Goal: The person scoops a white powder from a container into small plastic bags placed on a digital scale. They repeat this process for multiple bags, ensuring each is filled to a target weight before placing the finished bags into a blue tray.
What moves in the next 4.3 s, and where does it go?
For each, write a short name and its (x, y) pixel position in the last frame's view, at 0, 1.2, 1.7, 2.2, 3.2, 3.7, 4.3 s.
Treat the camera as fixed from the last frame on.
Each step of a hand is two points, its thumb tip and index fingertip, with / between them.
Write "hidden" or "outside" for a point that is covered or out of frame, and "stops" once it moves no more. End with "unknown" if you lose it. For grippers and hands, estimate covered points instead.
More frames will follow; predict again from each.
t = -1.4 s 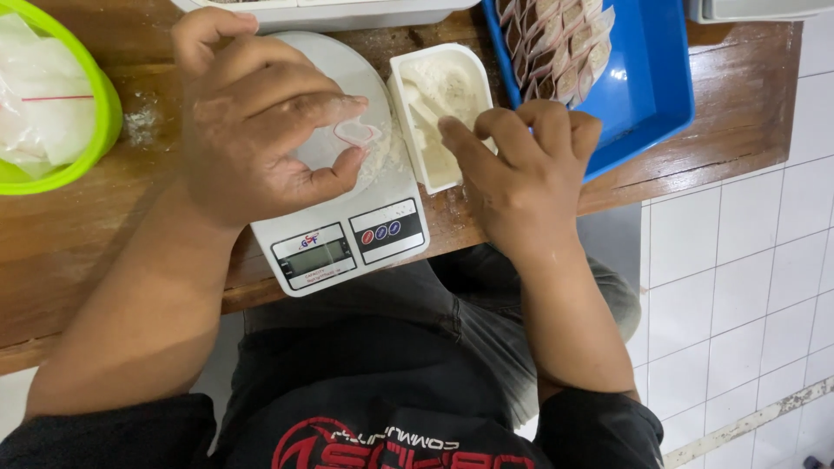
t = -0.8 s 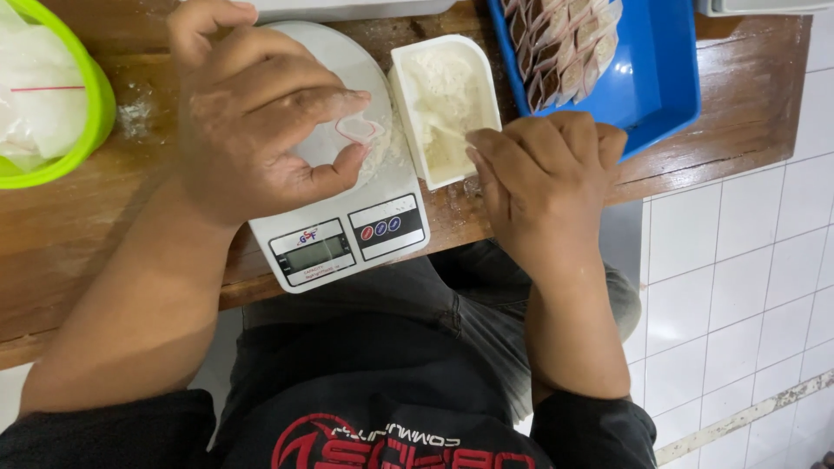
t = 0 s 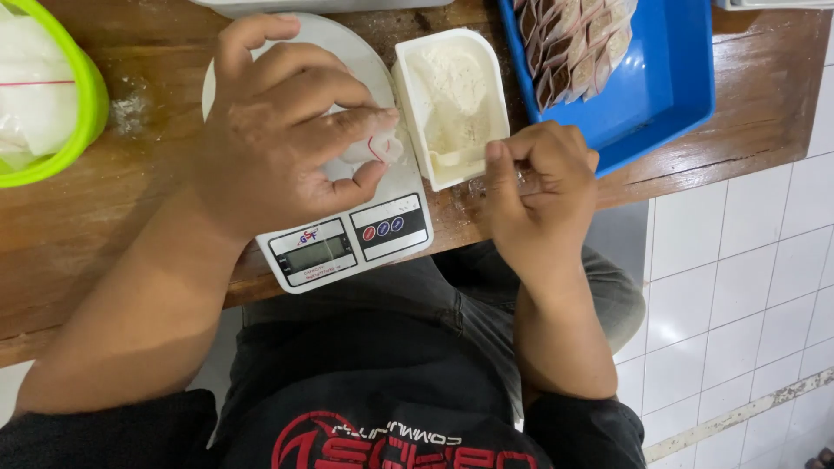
white plastic measuring scoop: (477, 155) (461, 141) (424, 170) (476, 141) (500, 145) (444, 152) (475, 139)
left hand: (390, 145)/(384, 126) (399, 157)/(383, 130) (400, 158)/(382, 131) (390, 140)/(375, 120) (397, 152)/(381, 132) (402, 168)/(387, 140) (394, 146)/(377, 124)
right hand: (495, 142)/(503, 176) (532, 127)/(522, 164) (459, 188)/(461, 188) (515, 149)/(506, 150) (570, 133)/(551, 171) (512, 141)/(501, 175) (512, 161)/(498, 152)

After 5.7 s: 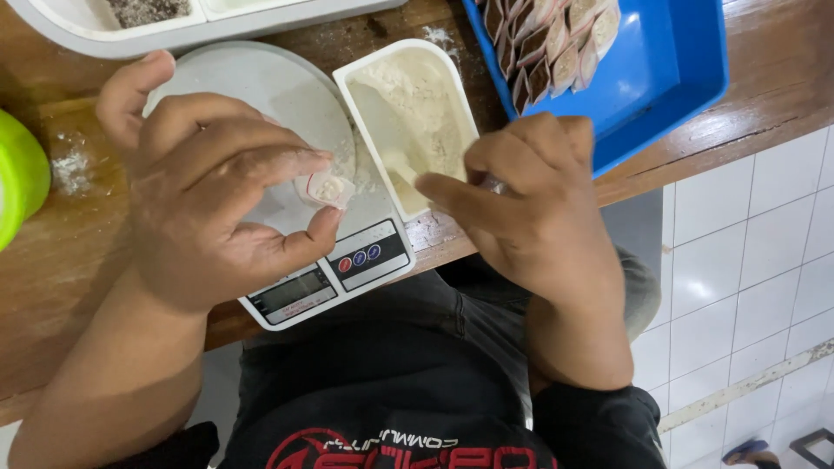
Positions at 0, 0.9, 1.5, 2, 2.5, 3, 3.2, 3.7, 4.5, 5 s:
white plastic measuring scoop: (412, 177) (435, 171) (448, 177) (439, 186) (420, 189) (403, 197) (378, 221) (420, 215) (418, 186) (445, 170)
small clear zip bag with red stripe: (326, 189) (324, 187) (327, 190) (330, 197) (328, 200) (335, 204) (333, 203) (322, 186) (325, 182) (332, 190)
left hand: (344, 184)/(318, 166) (335, 184)/(325, 159) (345, 185)/(323, 165) (352, 202)/(325, 183) (350, 205)/(340, 178) (350, 200)/(346, 176) (347, 198)/(346, 175) (343, 189)/(329, 159) (338, 195)/(328, 140) (348, 201)/(334, 172)
right hand: (439, 172)/(423, 184) (444, 171)/(450, 175) (497, 159)/(496, 201) (510, 171)/(497, 211) (489, 182)/(479, 213) (465, 192)/(463, 225) (413, 246)/(412, 230) (470, 250)/(457, 210) (431, 186)/(444, 195) (509, 156)/(499, 196)

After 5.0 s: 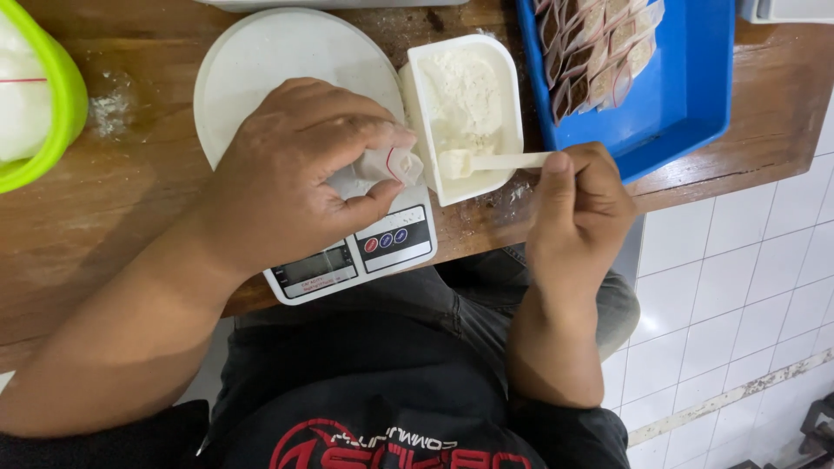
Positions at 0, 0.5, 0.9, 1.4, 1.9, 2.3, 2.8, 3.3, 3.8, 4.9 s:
white plastic measuring scoop: (496, 162) (509, 166) (479, 166) (426, 206) (458, 158) (470, 160) (458, 160) (464, 158) (472, 176) (468, 177)
small clear zip bag with red stripe: (394, 164) (393, 161) (394, 168) (387, 164) (393, 149) (394, 149) (392, 142) (381, 139) (393, 154) (398, 173)
left hand: (403, 178)/(402, 147) (397, 176)/(406, 136) (401, 180)/(412, 145) (401, 177)/(408, 132) (394, 166)/(400, 115) (394, 165)/(403, 114) (391, 168)/(401, 93) (386, 157)/(396, 81) (389, 165)/(410, 113) (402, 187)/(423, 130)
right hand: (562, 154)/(544, 192) (587, 162)/(559, 201) (550, 160)/(528, 193) (461, 234)/(454, 213) (481, 183)/(477, 167) (489, 182)/(483, 168) (484, 178)/(473, 164) (487, 181)/(482, 172) (497, 175)/(496, 199) (534, 179)/(515, 204)

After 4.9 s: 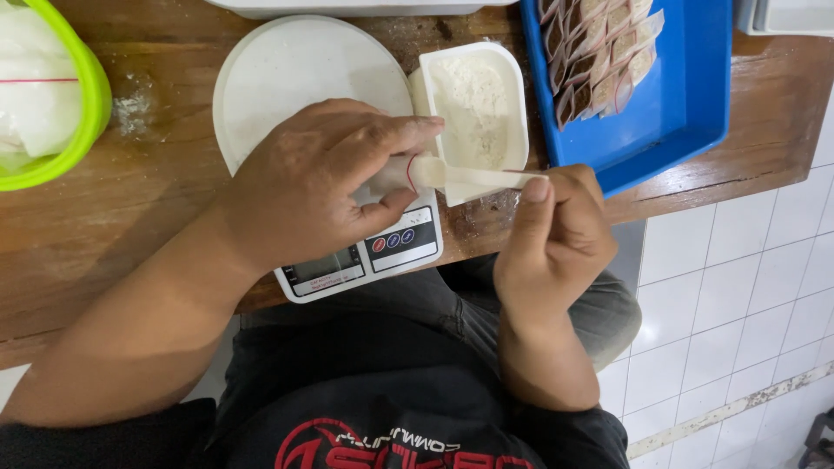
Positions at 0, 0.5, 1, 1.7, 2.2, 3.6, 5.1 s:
white plastic measuring scoop: (476, 176) (432, 206) (515, 180) (485, 82) (477, 117) (467, 131) (501, 167)
small clear zip bag with red stripe: (409, 172) (405, 168) (401, 157) (402, 156) (402, 154) (404, 155) (406, 164)
left hand: (412, 186)/(434, 129) (413, 175)/(431, 119) (404, 166)/(422, 107) (405, 164)/(424, 103) (410, 162)/(423, 97) (408, 163)/(423, 92) (409, 173)/(423, 96)
right hand: (540, 178)/(521, 203) (458, 238)/(457, 216) (567, 222)/(551, 203) (543, 78)/(521, 128) (502, 137)/(491, 120) (504, 140)/(485, 139) (575, 159)/(553, 195)

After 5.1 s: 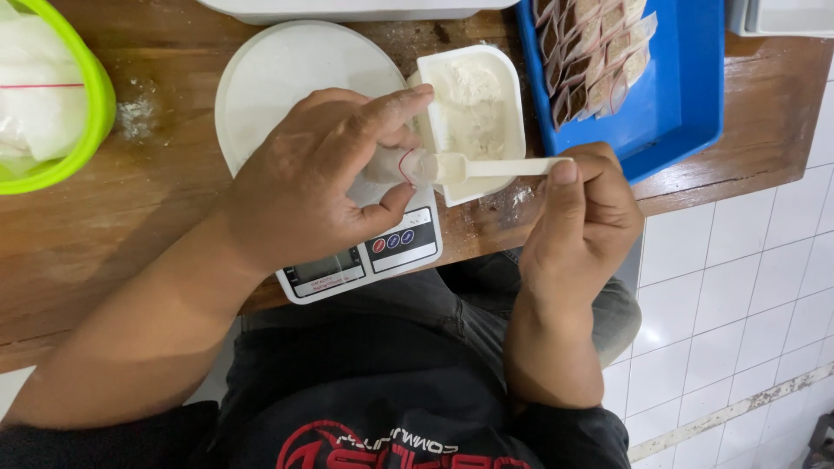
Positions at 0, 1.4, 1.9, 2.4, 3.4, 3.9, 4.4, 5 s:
white plastic measuring scoop: (498, 168) (481, 172) (514, 164) (472, 166) (454, 140) (459, 172) (456, 149) (484, 160)
small clear zip bag with red stripe: (404, 165) (404, 156) (403, 162) (401, 165) (401, 151) (392, 128) (392, 128) (395, 134)
left hand: (408, 175)/(420, 99) (402, 166)/(416, 83) (405, 173)/(418, 89) (418, 175)/(419, 90) (400, 157)/(401, 70) (396, 138)/(361, 33) (397, 139)/(362, 33) (394, 146)/(362, 44)
right hand: (570, 160)/(549, 195) (514, 165)/(508, 199) (589, 158)/(566, 195) (541, 161)/(520, 187) (482, 159)/(466, 148) (484, 178)/(471, 169) (486, 172)/(468, 161) (505, 166)/(497, 161)

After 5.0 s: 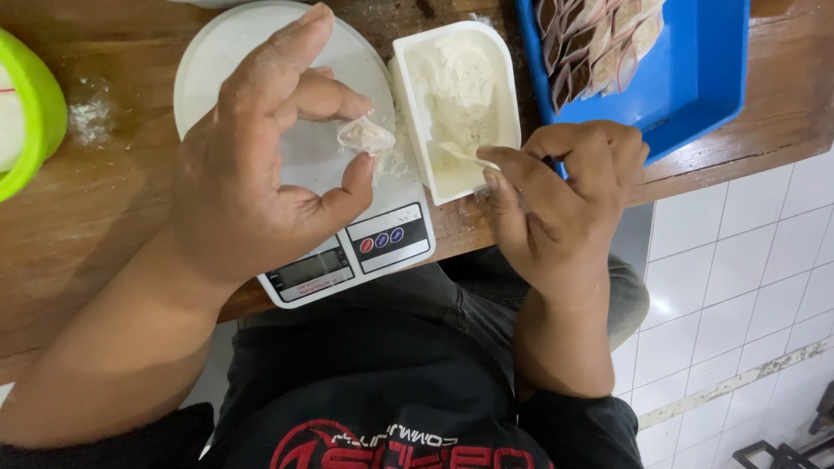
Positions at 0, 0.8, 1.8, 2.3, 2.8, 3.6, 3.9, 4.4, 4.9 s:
white plastic measuring scoop: (470, 158) (499, 161) (431, 203) (438, 106) (465, 158) (486, 141) (475, 156) (491, 158) (501, 163)
small clear zip bag with red stripe: (366, 135) (384, 160) (369, 158) (382, 147) (386, 150) (382, 144) (383, 149) (390, 157) (386, 165)
left hand: (369, 146)/(314, 35) (389, 169)/(378, 74) (394, 166)/(363, 61) (384, 157)/(342, 43) (386, 164)/(333, 41) (382, 162)/(325, 33) (385, 166)/(332, 41) (399, 177)/(355, 58) (398, 177)/(369, 66)
right hand: (493, 165)/(485, 157) (569, 150)/(547, 190) (479, 248)/(473, 209) (467, 123)/(457, 113) (507, 160)/(479, 155) (519, 137)/(500, 134) (504, 143)/(506, 168) (553, 142)/(537, 176) (579, 158)/(550, 199)

